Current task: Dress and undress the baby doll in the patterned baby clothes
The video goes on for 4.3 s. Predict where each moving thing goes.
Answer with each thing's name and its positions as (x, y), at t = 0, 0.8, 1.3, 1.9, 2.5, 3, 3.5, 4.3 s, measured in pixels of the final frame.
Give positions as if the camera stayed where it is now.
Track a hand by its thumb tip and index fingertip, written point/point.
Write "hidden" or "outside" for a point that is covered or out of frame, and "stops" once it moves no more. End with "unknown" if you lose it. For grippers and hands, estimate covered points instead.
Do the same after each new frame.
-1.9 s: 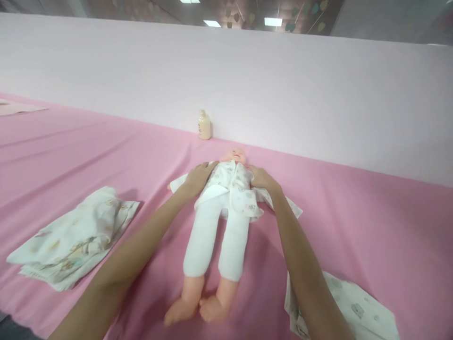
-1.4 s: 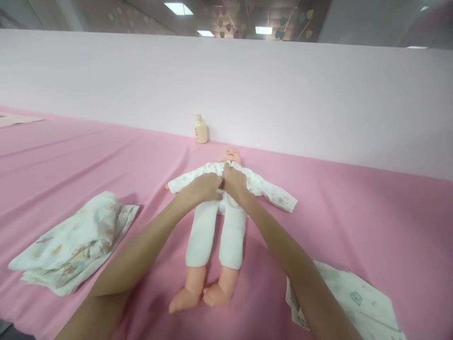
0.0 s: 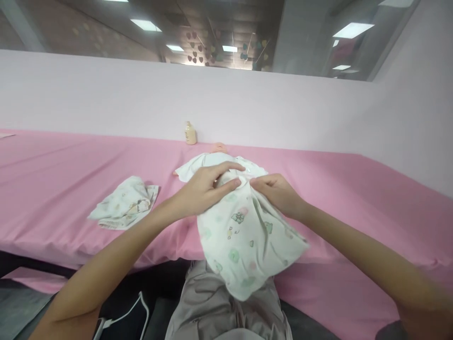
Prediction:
baby doll: (218, 159) (218, 159) (218, 159) (218, 159) (218, 159) (218, 159) (219, 177) (219, 177)
patterned baby pants: (244, 231) (229, 143) (235, 183) (225, 220) (226, 217) (228, 217) (235, 215) (232, 216)
left hand: (241, 180)/(244, 172) (193, 70)/(202, 82) (194, 116)/(196, 105) (217, 182)/(217, 179) (222, 187)/(221, 185) (217, 177)/(221, 179) (218, 187)/(224, 184) (216, 198)/(223, 184)
right hand: (247, 181)/(259, 200) (267, 71)/(254, 81) unknown

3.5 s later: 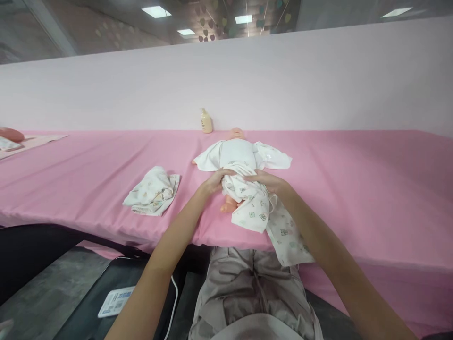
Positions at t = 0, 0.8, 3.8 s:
baby doll: (237, 163) (237, 164) (239, 140)
patterned baby pants: (256, 204) (252, 205) (253, 181)
left hand: (237, 175)/(243, 171) (236, 186)/(242, 171) (232, 162)/(230, 159)
right hand: (242, 179)/(239, 175) (248, 197)/(238, 184) (258, 174)/(234, 168)

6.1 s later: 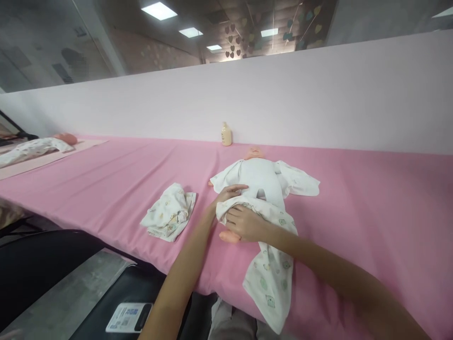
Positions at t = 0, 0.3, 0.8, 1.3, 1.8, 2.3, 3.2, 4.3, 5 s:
baby doll: (258, 186) (258, 191) (258, 191) (258, 191) (258, 191) (258, 191) (254, 195) (256, 194) (251, 195)
patterned baby pants: (270, 255) (271, 254) (263, 228) (261, 231) (263, 228) (262, 229) (258, 222) (251, 214) (253, 215)
right hand: (231, 225)/(232, 226) (229, 236)/(228, 228) (261, 185)/(257, 182) (253, 213)/(245, 206) (263, 185)/(262, 190) (255, 201)/(252, 195) (255, 198)/(250, 193) (259, 201)/(253, 192) (259, 204)/(253, 197)

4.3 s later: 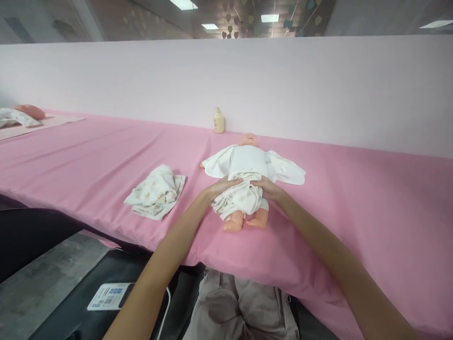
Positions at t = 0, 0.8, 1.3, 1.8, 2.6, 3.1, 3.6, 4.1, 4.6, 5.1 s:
baby doll: (246, 170) (241, 171) (245, 170) (247, 172) (247, 167) (245, 169) (244, 170) (256, 165) (258, 165) (284, 156)
patterned baby pants: (240, 196) (242, 197) (243, 197) (243, 199) (241, 197) (242, 197) (247, 199) (241, 193) (240, 193) (253, 193)
left hand: (244, 182)/(247, 178) (241, 186)/(246, 178) (242, 178)/(245, 173) (246, 183)/(250, 178) (243, 182)/(234, 187) (242, 177)/(233, 185) (250, 203)/(244, 201) (232, 182)/(241, 174) unknown
right hand: (248, 184)/(243, 176) (249, 187)/(243, 181) (252, 189)/(240, 178) (253, 191)/(252, 188) (242, 184)/(240, 173) (263, 192)/(258, 185) (260, 171)/(265, 163) (253, 190)/(248, 181) (252, 190)/(250, 180) unknown

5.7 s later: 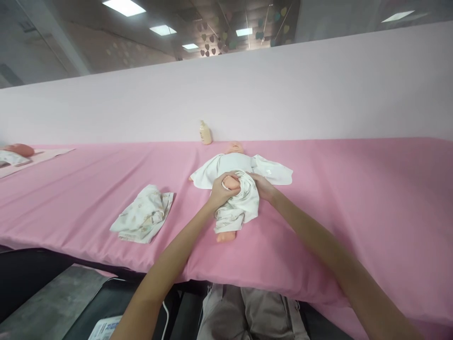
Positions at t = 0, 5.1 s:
left hand: (239, 188)/(237, 177) (226, 184)/(227, 185)

